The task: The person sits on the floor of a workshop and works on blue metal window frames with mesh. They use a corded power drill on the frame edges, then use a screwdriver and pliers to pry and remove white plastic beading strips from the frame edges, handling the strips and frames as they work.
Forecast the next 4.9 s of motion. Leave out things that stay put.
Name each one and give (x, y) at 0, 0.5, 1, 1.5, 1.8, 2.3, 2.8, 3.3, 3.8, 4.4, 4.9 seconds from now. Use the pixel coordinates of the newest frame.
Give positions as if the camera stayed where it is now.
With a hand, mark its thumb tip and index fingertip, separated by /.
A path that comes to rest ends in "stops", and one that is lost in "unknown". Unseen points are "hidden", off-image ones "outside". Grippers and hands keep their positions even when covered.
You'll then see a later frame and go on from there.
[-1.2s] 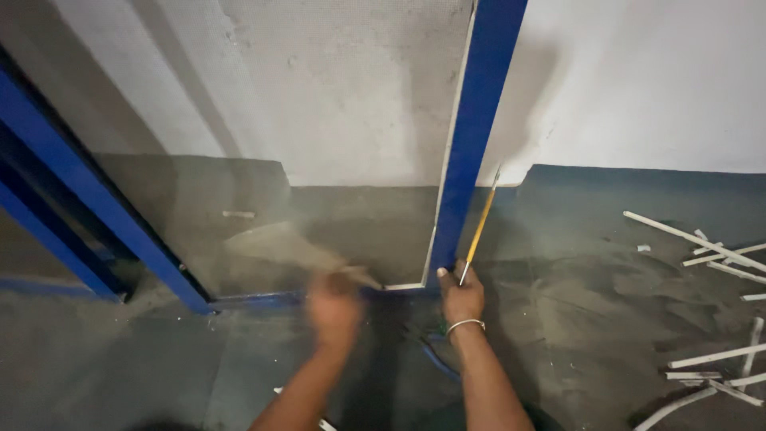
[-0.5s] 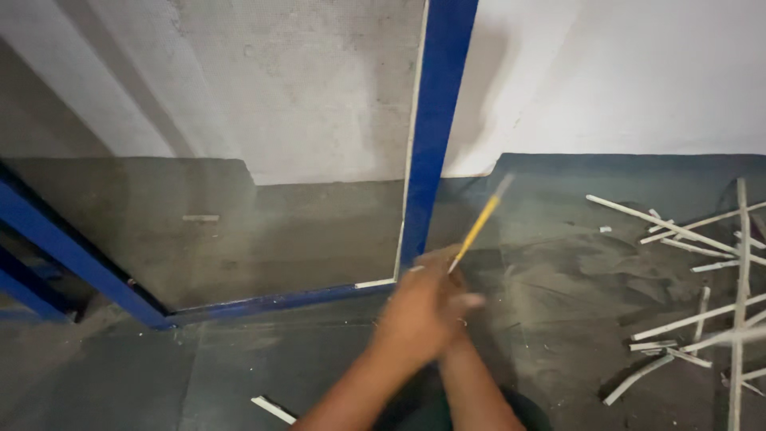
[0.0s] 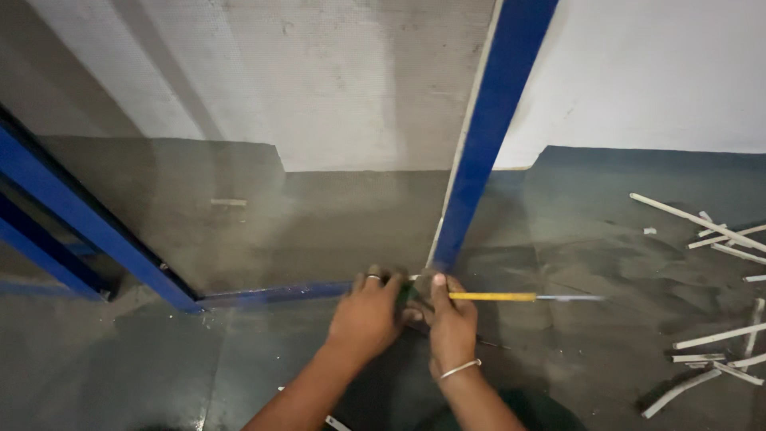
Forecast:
green-handled screwdriver with yellow shaft: (461, 296) (347, 274) (365, 244) (372, 241) (386, 240) (396, 232) (405, 227) (454, 226) (455, 223) (458, 217) (455, 211)
blue-handled pliers: (436, 336) (436, 336) (436, 336) (436, 336) (436, 336) (436, 336) (436, 336) (457, 336) (497, 225) outside (514, 199)
left hand: (408, 315)/(396, 279) (273, 268)/(278, 262) (322, 192)/(331, 193) (340, 191)/(355, 203) (378, 189)/(383, 211) (414, 187)/(401, 213) (438, 192)/(419, 220) (491, 217)/(467, 233) (486, 216)/(468, 223) (486, 210)/(470, 217) (485, 207)/(474, 212)
right hand: (440, 274)/(426, 272) (434, 273)/(429, 280) (447, 273)/(448, 281) (445, 273)/(446, 277) (447, 272)/(450, 272) (446, 271)/(450, 272) (442, 282)/(450, 283) (465, 347)/(481, 332) (542, 238)/(547, 195) (572, 187)/(572, 162) (544, 244)/(542, 207)

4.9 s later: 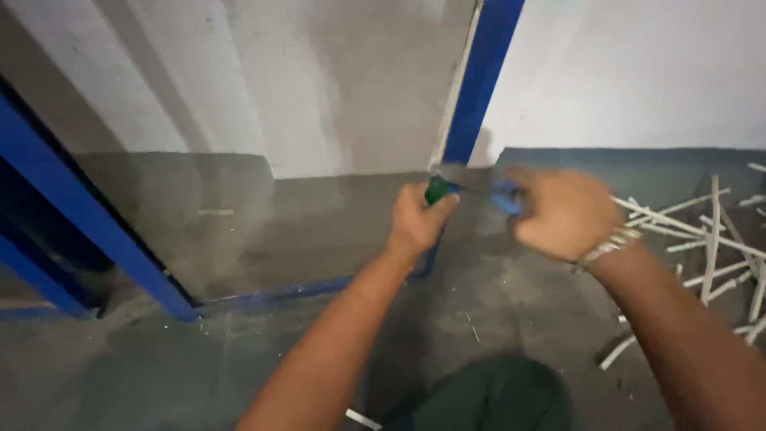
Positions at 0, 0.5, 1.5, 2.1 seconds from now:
green-handled screwdriver with yellow shaft: (432, 206) (423, 233) (435, 336) (479, 285)
blue-handled pliers: (485, 188) (515, 294) (507, 321) (507, 321)
left hand: (458, 201)/(448, 206) (394, 273)/(379, 254) (353, 288)/(351, 270) (355, 288)/(350, 261)
right hand: (509, 224)/(504, 196) (514, 305)/(529, 298) (450, 370)/(438, 350) (531, 320)/(507, 289)

